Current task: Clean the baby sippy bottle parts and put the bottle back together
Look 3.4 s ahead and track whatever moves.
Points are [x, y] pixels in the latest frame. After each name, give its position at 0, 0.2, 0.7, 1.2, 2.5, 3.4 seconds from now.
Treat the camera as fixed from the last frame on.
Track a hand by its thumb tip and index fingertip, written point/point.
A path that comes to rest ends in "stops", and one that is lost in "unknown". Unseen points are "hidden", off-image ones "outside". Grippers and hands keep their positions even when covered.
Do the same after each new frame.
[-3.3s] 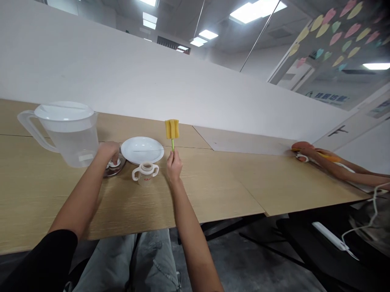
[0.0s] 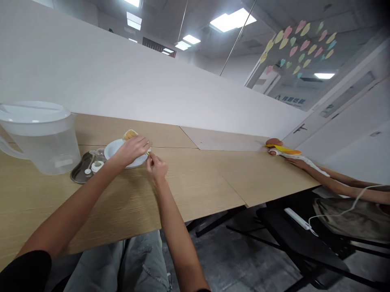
yellow sponge brush with green handle: [135, 139] [141, 145] [142, 146] [148, 141] [156, 153] [156, 153]
clear sippy bottle with white handles: [134, 141] [127, 137] [128, 138] [112, 129] [143, 176] [137, 176]
left hand: [141, 146]/[147, 146] [134, 145]/[143, 140] [139, 144]/[146, 143] [120, 135]/[131, 133] [146, 179]/[145, 173] [135, 180]/[139, 174]
right hand: [148, 156]/[147, 152] [149, 156]/[148, 158] [150, 157]/[150, 161] [159, 155]/[157, 159] [157, 165]/[158, 164] [157, 164]/[157, 164]

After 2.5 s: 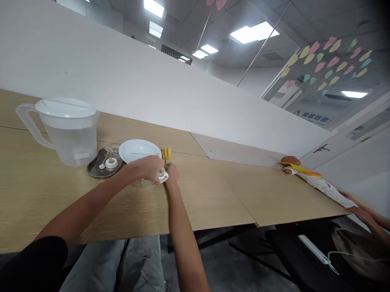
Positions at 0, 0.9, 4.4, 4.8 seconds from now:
clear sippy bottle with white handles: [154, 178] [147, 177] [146, 174] [146, 174]
thin wire straw brush: [138, 153] [138, 153] [153, 157] [161, 156]
clear nipple with weighted straw: [105, 158] [105, 158] [119, 143] [140, 141]
left hand: [157, 181]/[156, 175] [146, 181]/[149, 175] [110, 144]/[111, 139] [136, 139]/[141, 142]
right hand: [166, 168]/[167, 167] [166, 168]/[167, 167] [166, 152]/[170, 152] [174, 160]/[171, 156]

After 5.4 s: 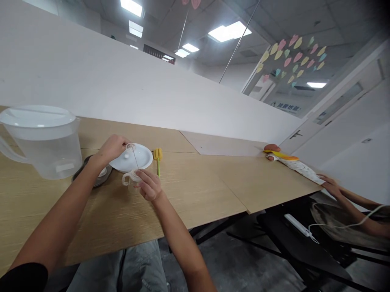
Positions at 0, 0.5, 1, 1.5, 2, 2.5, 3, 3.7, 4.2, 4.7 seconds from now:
thin wire straw brush: [135, 159] [134, 158] [135, 158] [135, 159] [137, 157] [143, 157] [144, 157] [148, 154] [151, 153] [158, 157]
clear nipple with weighted straw: [130, 148] [130, 147] [130, 147] [130, 147] [134, 148] [138, 150] [139, 153] [145, 155] [140, 148] [142, 147]
left hand: [125, 147]/[132, 149] [127, 147]/[133, 149] [127, 146]/[133, 149] [127, 147]/[133, 150] [133, 146]/[137, 148] [136, 148]/[138, 150] [140, 153]/[142, 157] [146, 155]/[147, 157] [137, 149]/[137, 149] [137, 148]/[137, 148]
right hand: [132, 183]/[135, 188] [131, 183]/[133, 186] [137, 184]/[136, 186] [134, 183]/[135, 186] [135, 181]/[133, 176] [149, 172]/[149, 166] [152, 165]/[148, 158] [150, 160]/[146, 155] [161, 154]/[157, 155] [172, 152]/[168, 158]

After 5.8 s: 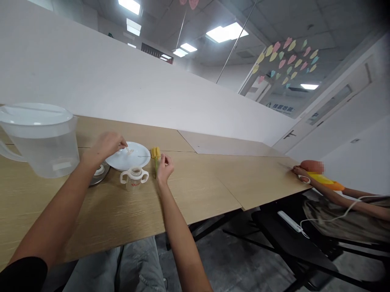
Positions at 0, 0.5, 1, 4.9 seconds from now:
thin wire straw brush: [151, 157] [146, 156] [144, 158] [131, 155]
clear nipple with weighted straw: [128, 149] [127, 159] hidden hidden
left hand: [123, 146]/[125, 148] [123, 156]/[126, 158] [126, 163]/[130, 165] unknown
right hand: [164, 154]/[160, 155] [158, 155]/[155, 157] [155, 157]/[152, 159] unknown

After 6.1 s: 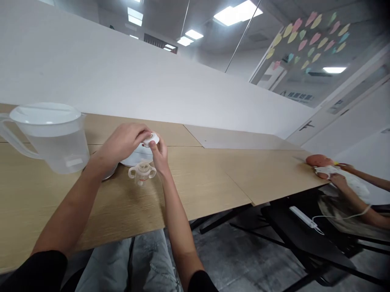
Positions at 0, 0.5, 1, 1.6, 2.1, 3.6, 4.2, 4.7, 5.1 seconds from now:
clear nipple with weighted straw: [148, 139] [147, 140] [150, 140] [154, 146] [146, 153] [143, 162] stops
white screw collar ring: [152, 140] [149, 143] [151, 141] [151, 152] [146, 158] [142, 165] stops
left hand: [150, 133]/[150, 138] [146, 132]/[146, 138] [149, 133]/[150, 138] [142, 165]/[137, 144] [144, 176]/[136, 157] [140, 176]/[133, 161] [143, 175]/[128, 151] [142, 177]/[134, 155] [140, 177]/[134, 160]
right hand: [150, 141]/[146, 134] [146, 146]/[147, 137] [147, 145]/[151, 136] [153, 151]/[151, 149] [147, 158]/[146, 154] [139, 171]/[138, 168] [144, 164]/[148, 152] [134, 166]/[140, 158] [133, 166]/[141, 155]

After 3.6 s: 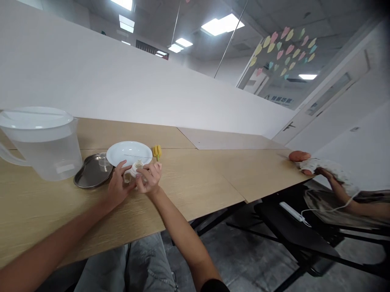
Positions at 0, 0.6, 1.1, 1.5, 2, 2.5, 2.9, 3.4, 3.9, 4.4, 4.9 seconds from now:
clear dome cap: [101, 160] [101, 160] [101, 160] [101, 160] [101, 160] [102, 162] [136, 170] [138, 163] stops
left hand: [136, 179]/[129, 165] [139, 179]/[123, 155] [138, 180]/[129, 159] [136, 180]/[130, 164] [106, 160]/[103, 152] [106, 161]/[100, 159] [132, 178]/[134, 171] [132, 174]/[131, 160] stops
right hand: [135, 174]/[134, 172] [140, 167]/[144, 155] [130, 170]/[136, 162] [129, 170]/[137, 159] [135, 168]/[138, 157] [136, 167]/[139, 157] [132, 177]/[141, 161] [131, 170]/[141, 153] stops

